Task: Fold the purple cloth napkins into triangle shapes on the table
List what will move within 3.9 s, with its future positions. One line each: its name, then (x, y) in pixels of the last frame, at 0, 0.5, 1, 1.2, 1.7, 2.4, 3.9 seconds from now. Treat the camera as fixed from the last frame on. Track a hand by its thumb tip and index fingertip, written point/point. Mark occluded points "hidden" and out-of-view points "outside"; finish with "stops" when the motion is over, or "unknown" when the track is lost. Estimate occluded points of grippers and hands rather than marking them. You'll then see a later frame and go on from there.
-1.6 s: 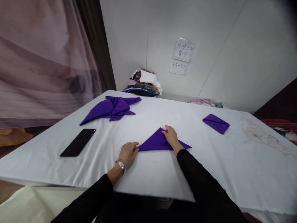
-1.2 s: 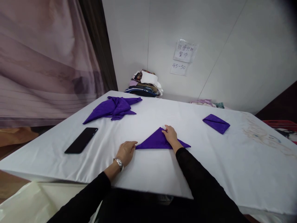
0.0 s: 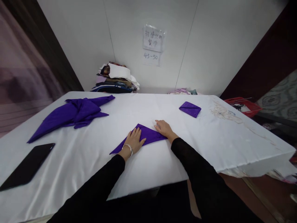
right hand: (155, 125)/(155, 121) (139, 143)/(139, 131) (156, 140)/(155, 130) (143, 143)/(141, 130) unknown

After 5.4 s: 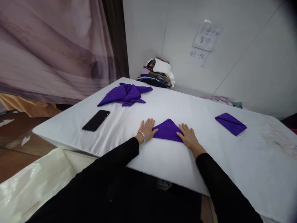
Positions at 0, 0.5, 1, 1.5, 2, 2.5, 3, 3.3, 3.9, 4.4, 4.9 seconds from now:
left hand: (158, 129)/(155, 121) (146, 125)/(143, 118) (172, 136)/(169, 126) (170, 135)/(169, 125) (158, 133)/(157, 125) (162, 131)/(163, 124) (163, 132)/(163, 125) (163, 132)/(163, 125) (162, 132)/(163, 126) (162, 132)/(162, 125) (170, 130)/(170, 121)

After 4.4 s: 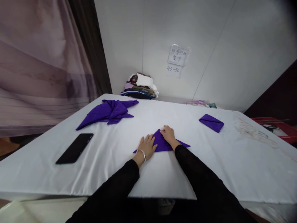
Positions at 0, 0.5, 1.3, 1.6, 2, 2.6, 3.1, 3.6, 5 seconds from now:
left hand: (156, 145)/(155, 138) (163, 140)/(162, 132) (163, 140)/(161, 132) (162, 142)/(163, 135) (163, 140)/(161, 132) (163, 142)/(164, 134) (147, 143)/(146, 136) (135, 152)/(134, 149) (163, 143)/(157, 133)
right hand: (161, 130)/(162, 132) (162, 129)/(162, 129) (181, 129)/(178, 128) (157, 141)/(156, 132) (172, 144)/(170, 135) (157, 139)/(156, 130) (156, 141)/(155, 133) (156, 140)/(156, 133) (158, 138)/(155, 131)

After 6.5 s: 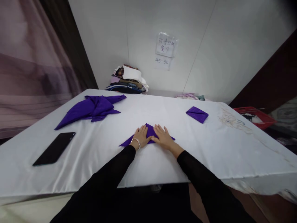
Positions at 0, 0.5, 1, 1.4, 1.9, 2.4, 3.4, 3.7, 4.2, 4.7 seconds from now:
purple cloth napkin: (148, 135) (149, 136) (147, 136) (147, 137) (147, 137) (147, 136) (148, 136) (149, 136) (147, 137) (138, 141)
left hand: (152, 136)/(148, 128) (150, 136)/(148, 128) (130, 139)/(126, 132) (127, 138)/(123, 132) (147, 141)/(144, 132) (147, 141)/(143, 131) (147, 139)/(144, 131) (146, 132)/(145, 131) (145, 127)/(143, 126) unknown
right hand: (153, 137)/(154, 127) (147, 138)/(148, 129) (147, 139)/(148, 130) (147, 139)/(147, 130) (145, 138)/(145, 129) (148, 133)/(148, 125) (164, 142)/(163, 134) (159, 146)/(158, 137) (159, 144)/(157, 136) (131, 161)/(126, 152)

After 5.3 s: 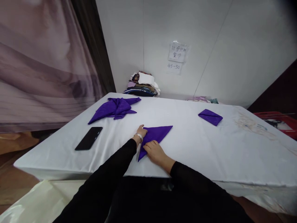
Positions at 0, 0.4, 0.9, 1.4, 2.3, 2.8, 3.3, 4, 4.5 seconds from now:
left hand: (146, 131)/(143, 125) (142, 138)/(144, 128) (141, 140)/(144, 143) (146, 142)/(144, 144) (144, 139)/(144, 143) (144, 139)/(144, 143) (143, 138)/(143, 141) (144, 137)/(144, 141) (147, 135)/(147, 138)
right hand: (146, 150)/(143, 148) (155, 147)/(152, 145) (161, 133)/(161, 131) (161, 130)/(162, 129) (163, 129)/(164, 127) (163, 127)/(165, 124) (164, 126)/(164, 123) stops

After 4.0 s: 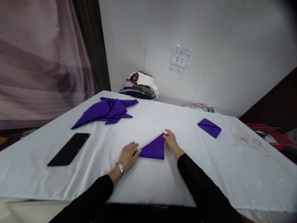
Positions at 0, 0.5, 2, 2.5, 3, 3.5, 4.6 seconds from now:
left hand: (141, 150)/(140, 153) (144, 146)/(144, 150) (159, 134)/(159, 136) (159, 135)/(159, 136) (160, 148)/(160, 141) (161, 151)/(160, 142) (159, 152)/(154, 141)
right hand: (163, 135)/(164, 130) (163, 135)/(163, 130) (162, 134)/(162, 135) (161, 133)/(161, 135) (162, 134)/(161, 134) (163, 135)/(161, 134) (152, 139)/(154, 133)

